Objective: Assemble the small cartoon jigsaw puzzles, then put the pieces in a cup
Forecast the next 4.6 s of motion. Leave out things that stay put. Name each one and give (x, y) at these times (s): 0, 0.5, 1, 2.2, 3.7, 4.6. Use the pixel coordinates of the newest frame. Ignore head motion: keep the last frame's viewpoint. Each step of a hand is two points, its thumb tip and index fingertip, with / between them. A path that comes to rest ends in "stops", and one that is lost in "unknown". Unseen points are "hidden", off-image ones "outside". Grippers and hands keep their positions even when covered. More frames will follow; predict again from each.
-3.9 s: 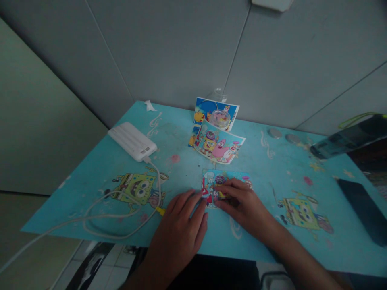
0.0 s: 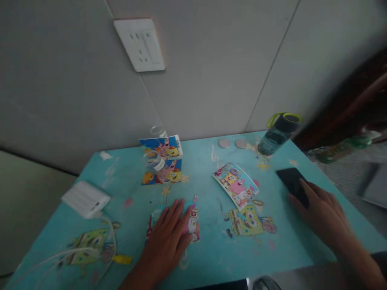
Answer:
blue cartoon picture card: (161, 147) (161, 147) (161, 147) (161, 147) (148, 166) (151, 141)
clear plastic cup: (155, 163) (155, 163) (152, 165) (206, 148) (195, 146) (195, 146)
blue cartoon jigsaw puzzle: (162, 172) (162, 172) (162, 172) (162, 172) (154, 186) (159, 184)
left hand: (185, 233)/(190, 212) (186, 236)/(189, 209) (160, 197)/(158, 181) (149, 192)/(153, 178) (141, 198)/(145, 187) (156, 239)/(163, 220)
right hand: (285, 196)/(297, 180) (243, 177)/(246, 166) (167, 183)/(168, 155) (200, 163)/(209, 147) (153, 163)/(149, 155) (155, 139)/(150, 134)

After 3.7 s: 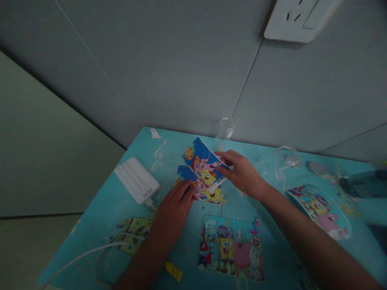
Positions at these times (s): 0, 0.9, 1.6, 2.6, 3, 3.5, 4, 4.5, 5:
blue cartoon picture card: (206, 164) (225, 138) (221, 149) stops
blue cartoon jigsaw puzzle: (200, 184) (207, 186) stops
small pink and turquoise puzzle piece: (257, 222) (257, 222) (257, 222) (256, 225) (255, 222) (259, 228) (261, 233) stops
left hand: (193, 198)/(198, 186) (219, 264)/(226, 242) (191, 199)/(196, 188) (200, 205)/(206, 192) (200, 206)/(209, 195) (200, 244)/(208, 227) (202, 267)/(208, 238) (207, 267)/(210, 232) (207, 270)/(209, 232)
right hand: (219, 165)/(213, 153) (243, 141)/(235, 133) (261, 178)/(253, 169) (261, 230)/(259, 225) (260, 229)/(259, 223) (264, 234)/(263, 229) (266, 240)/(264, 232) (263, 240)/(263, 232) (263, 239)/(263, 231)

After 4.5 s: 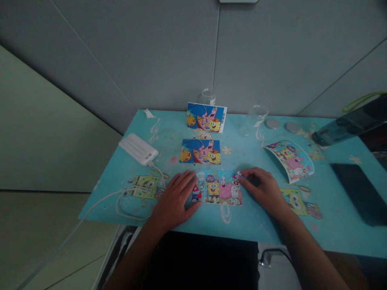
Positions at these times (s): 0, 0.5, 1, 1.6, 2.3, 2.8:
small pink and turquoise puzzle piece: (238, 175) (239, 175) (234, 179) (236, 181) (238, 183) (240, 183)
right hand: (241, 179)/(241, 175) (240, 179)/(242, 175) (236, 186)/(237, 181) (209, 196)/(208, 193) (240, 189)/(240, 184) (243, 188)/(244, 184)

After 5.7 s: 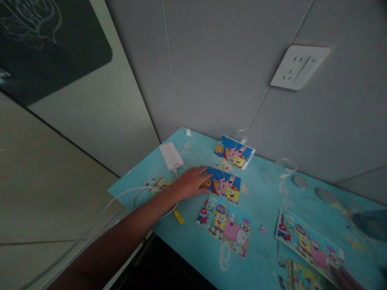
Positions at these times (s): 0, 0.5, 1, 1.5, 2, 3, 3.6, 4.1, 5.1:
left hand: (209, 191)/(212, 175) (176, 155)/(172, 148) (163, 169)/(166, 162) (202, 217)/(211, 209) (208, 226)/(218, 214) (229, 240)/(234, 217) (220, 198)/(230, 189) (223, 197)/(234, 192) (223, 198)/(235, 190)

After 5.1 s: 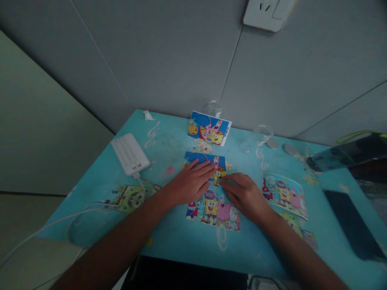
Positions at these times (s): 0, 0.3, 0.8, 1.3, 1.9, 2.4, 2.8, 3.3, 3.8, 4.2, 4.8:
left hand: (209, 184)/(220, 172) (209, 183)/(220, 173) (209, 184)/(220, 173) (207, 185)/(218, 177) (207, 184)/(219, 176) (209, 185)/(220, 177) (209, 187)/(221, 176) (209, 189)/(222, 179) (201, 179)/(211, 171) (201, 178)/(211, 171) (204, 177)/(213, 170)
right hand: (227, 190)/(219, 185) (222, 186)/(219, 182) (218, 186)/(220, 183) (218, 183)/(221, 183) (227, 181)/(230, 184) (226, 179)/(217, 172) (225, 180)/(218, 173) (225, 180)/(217, 172) (225, 179)/(217, 170) (223, 180)/(216, 172) (226, 178)/(218, 171)

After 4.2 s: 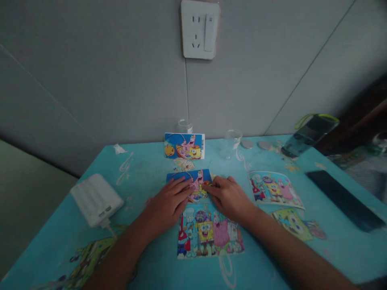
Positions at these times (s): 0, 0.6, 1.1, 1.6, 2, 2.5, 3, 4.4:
left hand: (187, 199)/(197, 188) (191, 198)/(199, 186) (193, 196)/(200, 186) (192, 195)/(199, 185) (193, 196)/(200, 185) (192, 196)/(199, 186) (193, 196)/(201, 186) (194, 196)/(205, 184)
right hand: (211, 194)/(203, 188) (214, 191)/(205, 186) (225, 184)/(216, 182) (214, 189)/(203, 182) (215, 188)/(204, 182) (213, 191)/(209, 181) (211, 194)/(208, 189) (208, 190)/(209, 188)

